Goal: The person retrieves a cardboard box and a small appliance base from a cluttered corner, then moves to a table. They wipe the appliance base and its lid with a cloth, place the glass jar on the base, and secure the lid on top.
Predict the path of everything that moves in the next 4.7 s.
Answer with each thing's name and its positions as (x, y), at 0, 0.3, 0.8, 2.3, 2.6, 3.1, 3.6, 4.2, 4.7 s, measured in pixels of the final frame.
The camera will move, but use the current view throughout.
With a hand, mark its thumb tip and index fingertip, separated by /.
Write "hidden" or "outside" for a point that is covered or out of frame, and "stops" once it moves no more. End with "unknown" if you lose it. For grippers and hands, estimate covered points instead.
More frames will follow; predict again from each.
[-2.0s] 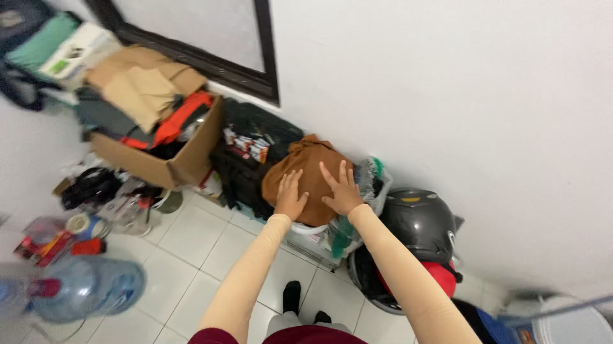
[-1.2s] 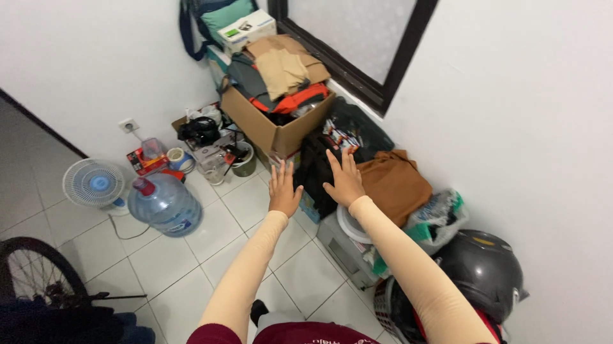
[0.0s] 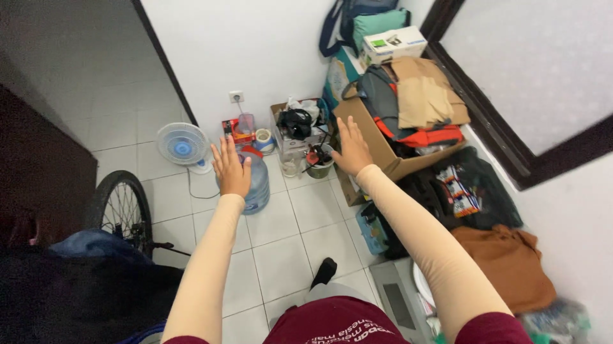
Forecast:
left hand: (249, 159)/(230, 137) (254, 132)/(237, 111) (298, 95)/(285, 73) (294, 60)/(286, 48) (293, 65)/(286, 57) (286, 86)/(284, 86) (286, 113)/(280, 112) (291, 117)/(290, 119) (291, 126)/(291, 126)
right hand: (334, 154)/(340, 119) (334, 124)/(339, 93) (356, 81)/(360, 56) (331, 57)/(334, 50) (325, 63)/(327, 57) (309, 89)/(314, 90) (302, 107)/(309, 117) (301, 111)/(306, 117) (305, 119)/(312, 120)

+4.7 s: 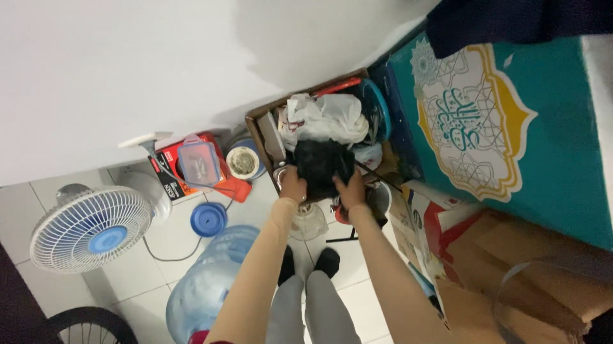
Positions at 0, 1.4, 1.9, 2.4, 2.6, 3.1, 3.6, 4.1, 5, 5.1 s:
black plastic bag: (321, 166) (332, 176) (332, 176) (332, 176) (332, 176) (332, 176) (332, 176) hidden hidden hidden
flattened brown cardboard: outside outside outside outside outside outside outside hidden (312, 257) (298, 303)
left hand: (299, 178)/(299, 169) (291, 242)/(276, 202) outside outside outside outside unknown
right hand: (333, 176)/(349, 165) (331, 259)/(342, 216) outside unknown

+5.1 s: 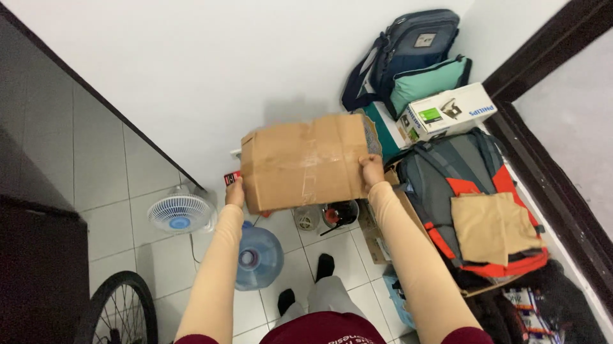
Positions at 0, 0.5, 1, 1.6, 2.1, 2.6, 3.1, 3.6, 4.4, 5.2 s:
flattened brown cardboard: (306, 162) (308, 187) (311, 175) (317, 168) stops
left hand: (242, 175)/(239, 182) (275, 191)/(265, 199) (289, 173)/(275, 179) (307, 177)/(298, 173) (306, 184)/(295, 172) (278, 177)/(263, 155) (251, 181)/(230, 160) (271, 211)/(251, 189) (260, 198)/(251, 167) (264, 205)/(257, 182)
right hand: (359, 156)/(365, 155) (348, 170)/(357, 171) (342, 158)/(350, 153) (326, 162)/(330, 148) (318, 172)/(319, 155) (300, 179)/(301, 159) (298, 187)/(299, 160) (349, 230)/(354, 197) (353, 266)/(378, 234) (333, 251)/(354, 227)

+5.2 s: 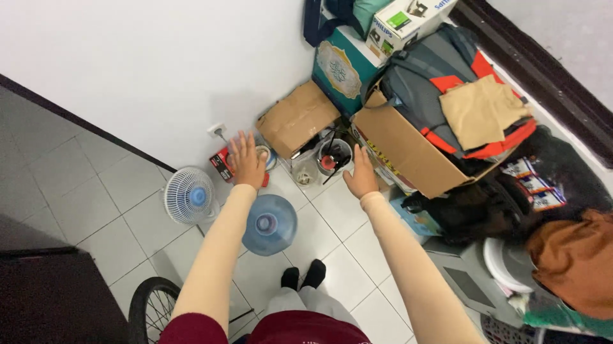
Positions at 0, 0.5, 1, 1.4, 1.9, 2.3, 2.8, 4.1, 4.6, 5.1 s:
left hand: (265, 153)/(250, 132) (232, 162)/(217, 143) (152, 157)/(131, 133) (110, 180)/(87, 157) (140, 168)/(121, 146) (186, 157)/(173, 132) (218, 159)/(208, 138) (274, 165)/(269, 165) (265, 163)/(268, 168) (264, 167)/(264, 170)
right hand: (345, 172)/(357, 144) (312, 172)/(321, 147) (240, 167)/(248, 138) (202, 171)/(206, 139) (222, 176)/(227, 141) (267, 171)/(280, 142) (273, 171)/(288, 149) (301, 169)/(309, 166) (314, 174)/(322, 168) (308, 186)/(310, 191)

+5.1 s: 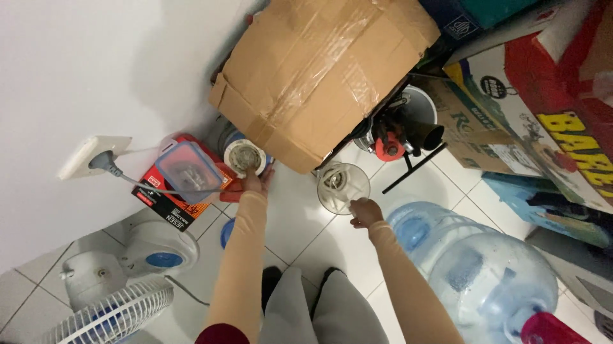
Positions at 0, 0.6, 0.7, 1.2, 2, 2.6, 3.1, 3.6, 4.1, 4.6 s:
blue and white blender base: (245, 155) (275, 172) (279, 175) (317, 205) hidden hidden hidden hidden hidden hidden
clear blender jar: (343, 187) (360, 201) (362, 200) (392, 216) outside hidden hidden hidden outside outside
left hand: (253, 165)/(255, 166) (266, 186)/(263, 186) (265, 186)/(256, 187) (293, 214)/(289, 206) unknown
right hand: (352, 202)/(354, 206) (368, 219)/(371, 222) (371, 219)/(371, 223) (401, 242)/(395, 248) outside unknown

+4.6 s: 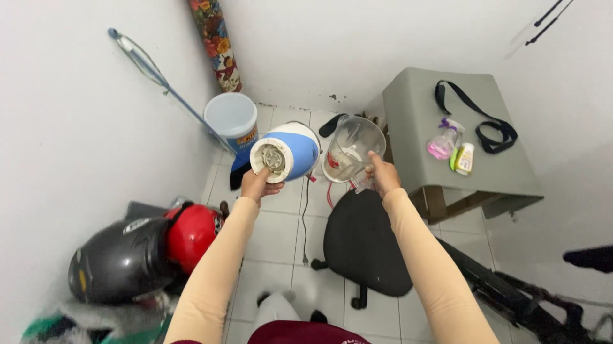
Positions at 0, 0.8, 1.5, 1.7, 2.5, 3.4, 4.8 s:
blue and white blender base: (285, 153) (338, 55) (420, 53) (430, 59) (449, 59) stops
clear blender jar: (353, 149) (401, 79) (457, 89) (461, 88) (469, 78) (462, 92) (472, 66)
left hand: (269, 169)/(267, 168) (322, 60)/(322, 67) (407, 50)/(402, 59) (419, 55)/(413, 63) (445, 50)/(433, 59) (444, 50)/(432, 64) (449, 43)/(440, 47)
right hand: (369, 155)/(366, 170) (408, 82)/(402, 101) (463, 95)/(454, 110) (471, 93)/(461, 108) (473, 83)/(464, 97) (468, 98)/(465, 108) (479, 73)/(466, 82)

